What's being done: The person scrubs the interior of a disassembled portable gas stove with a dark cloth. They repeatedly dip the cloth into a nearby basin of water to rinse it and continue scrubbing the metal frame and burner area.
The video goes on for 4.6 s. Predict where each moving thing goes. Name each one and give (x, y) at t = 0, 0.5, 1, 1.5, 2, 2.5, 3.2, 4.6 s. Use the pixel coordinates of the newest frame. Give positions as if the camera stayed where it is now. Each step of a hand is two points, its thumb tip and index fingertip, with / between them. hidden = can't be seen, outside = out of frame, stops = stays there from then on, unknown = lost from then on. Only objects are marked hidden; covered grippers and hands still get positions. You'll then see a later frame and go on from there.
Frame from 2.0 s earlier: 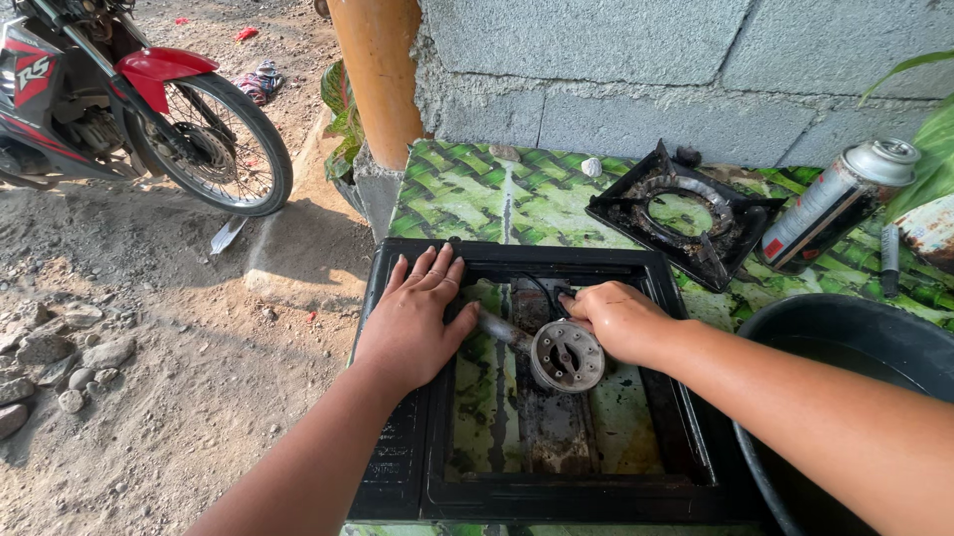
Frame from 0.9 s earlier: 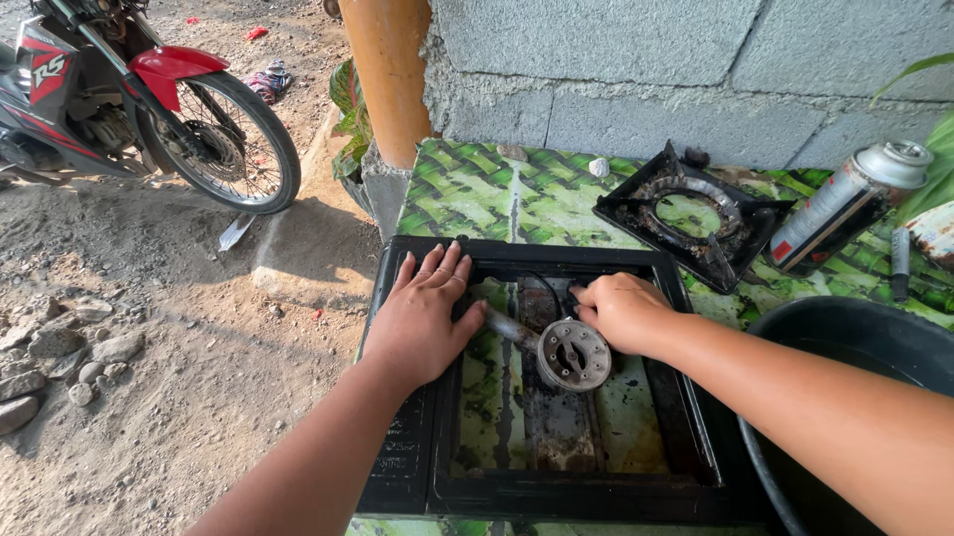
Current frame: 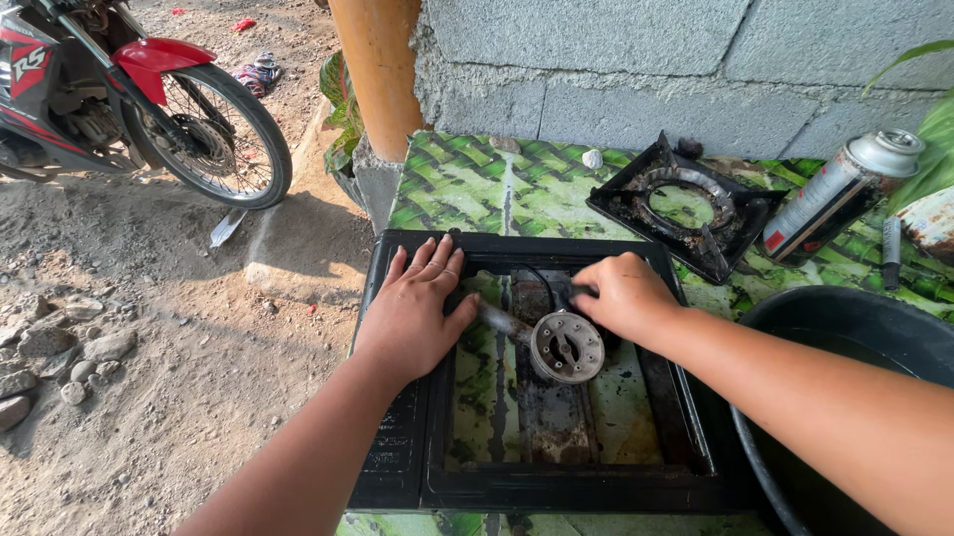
dark cloth: (581, 298) (607, 351) (611, 371) (602, 388) (599, 386) (613, 404) (574, 258) (533, 300)
right hand: (577, 306)/(574, 288) (584, 331)/(574, 316) (595, 347)/(597, 340) (586, 364)/(587, 358) (585, 362)/(592, 344) (613, 397)/(624, 392) (617, 206)/(576, 224) (548, 327)/(535, 304)

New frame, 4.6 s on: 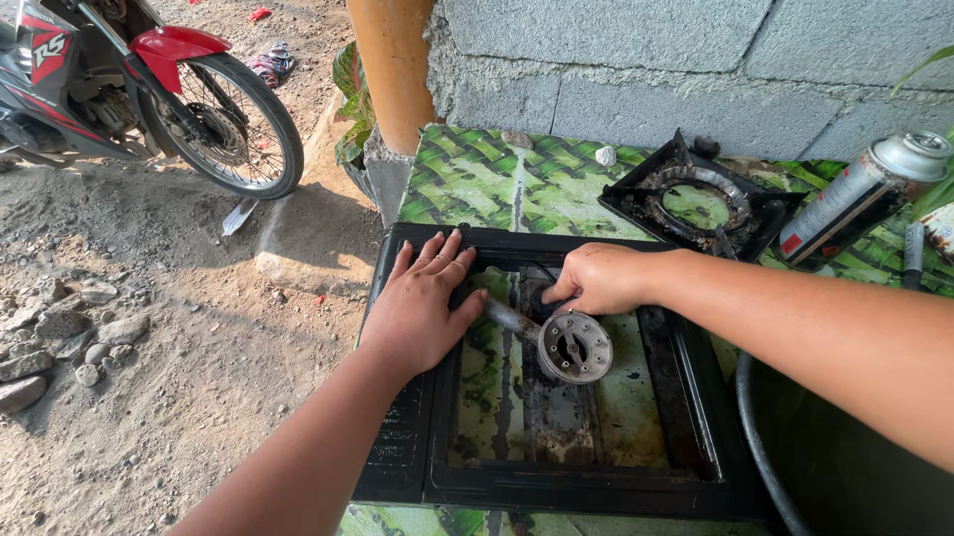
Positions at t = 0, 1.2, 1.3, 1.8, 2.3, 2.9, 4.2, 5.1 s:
dark cloth: (546, 295) (538, 307) (538, 302) (580, 270) (523, 278) (544, 300) (540, 293) (559, 286)
left hand: (483, 297)/(467, 250) (481, 299)/(466, 248) (484, 297)/(467, 247) (483, 272)/(460, 233) (505, 281)/(493, 270) (517, 294)/(518, 285) (533, 310)/(524, 307) (559, 298)/(549, 286)
right hand: (561, 322)/(548, 299) (545, 313)/(539, 294) (548, 305)/(541, 289) (577, 258)/(568, 243) (623, 235)/(606, 242) (627, 254)/(611, 264) (622, 271)/(617, 270) (616, 273)/(614, 272)

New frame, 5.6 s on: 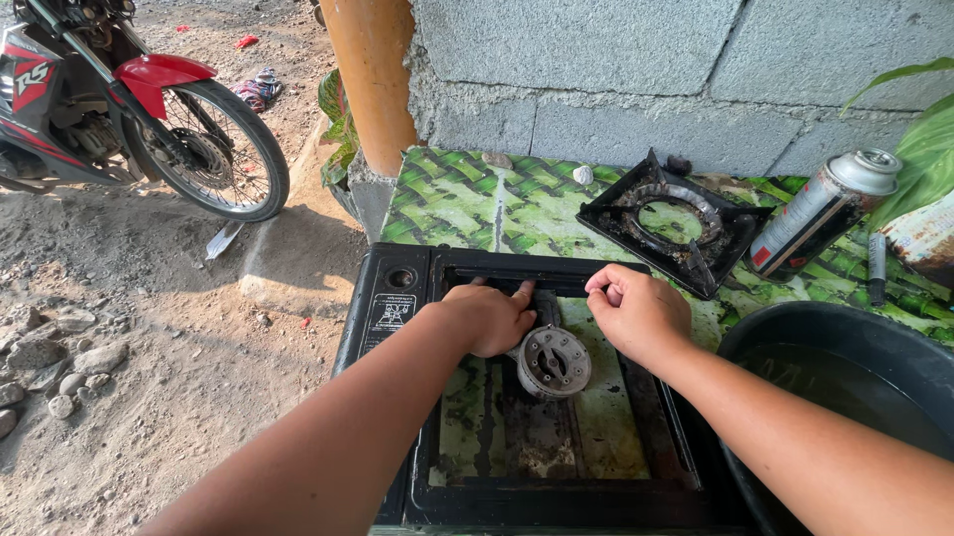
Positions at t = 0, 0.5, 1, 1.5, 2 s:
dark cloth: (529, 316) (526, 314) (554, 267) (521, 310) (513, 314)
left hand: (532, 315)/(526, 281) (515, 334)/(526, 310) (540, 228)/(524, 198) (496, 320)/(490, 303) (491, 322)/(486, 305)
right hand: (593, 296)/(592, 294) (591, 293)/(590, 288) (562, 250)/(556, 239) (540, 316)/(526, 295) (519, 311)/(532, 313)

